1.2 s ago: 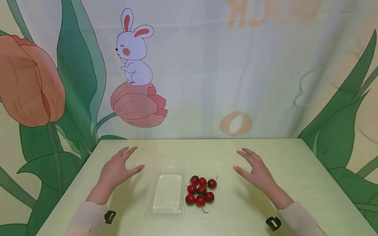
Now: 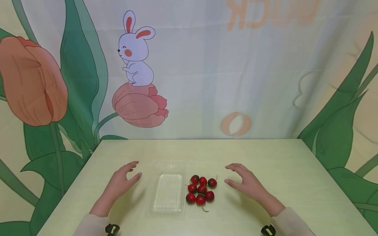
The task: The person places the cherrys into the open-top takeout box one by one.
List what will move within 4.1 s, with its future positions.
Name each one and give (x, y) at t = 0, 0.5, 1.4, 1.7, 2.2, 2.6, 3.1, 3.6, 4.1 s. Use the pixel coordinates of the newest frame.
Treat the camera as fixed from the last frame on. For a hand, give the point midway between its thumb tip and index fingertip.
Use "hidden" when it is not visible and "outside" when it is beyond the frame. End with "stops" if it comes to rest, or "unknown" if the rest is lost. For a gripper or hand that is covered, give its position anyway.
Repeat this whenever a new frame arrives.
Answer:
red cherry: (212, 183) (212, 183) (212, 183) (212, 183) (212, 183) (212, 183) (213, 181) (214, 178) (213, 173)
left hand: (144, 164) (148, 168) (151, 175) (151, 176) (152, 179) stops
right hand: (222, 170) (217, 174) (212, 178) (211, 178) (210, 178) (209, 179) (210, 178) (211, 174) (210, 170)

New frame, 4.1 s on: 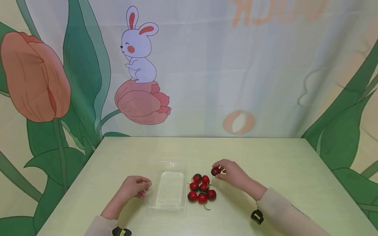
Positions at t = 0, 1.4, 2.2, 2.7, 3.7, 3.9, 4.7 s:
red cherry: (216, 172) (204, 161) (187, 162) (179, 166) (167, 173) (167, 174) (166, 177)
right hand: (212, 168) (202, 159) (186, 160) (179, 163) (168, 170) (167, 171) (167, 174)

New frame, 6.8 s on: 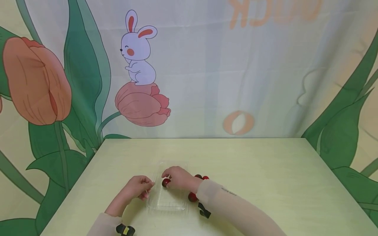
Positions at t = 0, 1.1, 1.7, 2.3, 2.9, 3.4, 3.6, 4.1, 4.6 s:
right hand: (166, 177) (169, 173) (179, 174) (189, 174) (199, 177) (206, 180) (208, 182) (209, 188) (209, 190)

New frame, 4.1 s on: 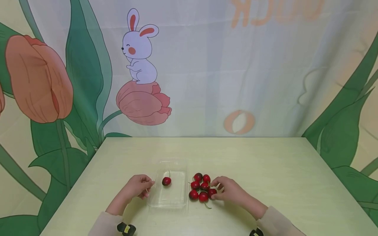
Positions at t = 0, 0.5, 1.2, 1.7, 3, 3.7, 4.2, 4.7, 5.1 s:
red cherry: (213, 193) (212, 193) (213, 193) (214, 193) (210, 184) (203, 181) (196, 182) (187, 183) (179, 183)
right hand: (209, 187) (209, 188) (209, 189) (210, 189) (206, 180) (201, 177) (195, 178) (187, 179) (179, 179)

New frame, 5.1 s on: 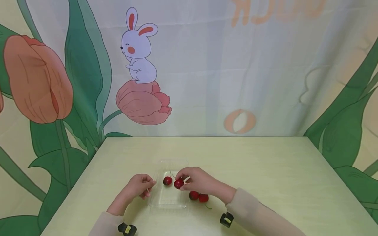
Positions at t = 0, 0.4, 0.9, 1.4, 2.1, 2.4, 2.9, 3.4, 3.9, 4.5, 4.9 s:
red cherry: (179, 184) (174, 185) (170, 189) (168, 193) (166, 197) (166, 198) stops
right hand: (179, 180) (175, 181) (171, 184) (169, 188) (167, 192) stops

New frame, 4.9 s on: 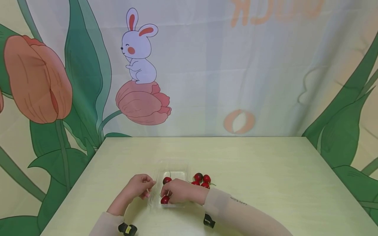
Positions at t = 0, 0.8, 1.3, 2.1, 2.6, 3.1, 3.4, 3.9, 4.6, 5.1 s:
right hand: (169, 193) (174, 184) (186, 178) (199, 174) (203, 174) stops

